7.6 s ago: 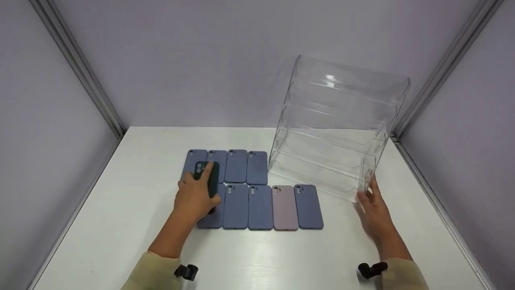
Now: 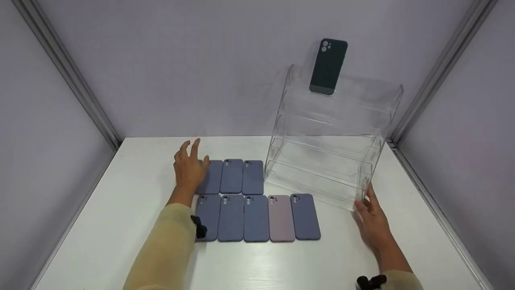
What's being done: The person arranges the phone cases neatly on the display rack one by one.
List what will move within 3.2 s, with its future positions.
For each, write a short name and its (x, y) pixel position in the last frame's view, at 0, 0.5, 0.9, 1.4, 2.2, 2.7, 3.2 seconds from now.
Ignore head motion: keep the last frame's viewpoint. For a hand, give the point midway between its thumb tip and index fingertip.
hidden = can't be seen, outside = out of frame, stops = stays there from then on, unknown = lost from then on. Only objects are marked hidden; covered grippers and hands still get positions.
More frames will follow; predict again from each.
blue-gray phone case: hidden (190, 177) (189, 177) (189, 178) (187, 172) (190, 158) (221, 141)
left hand: (205, 146) (200, 169) (198, 173) (198, 174) (195, 169) (198, 153) (230, 140)

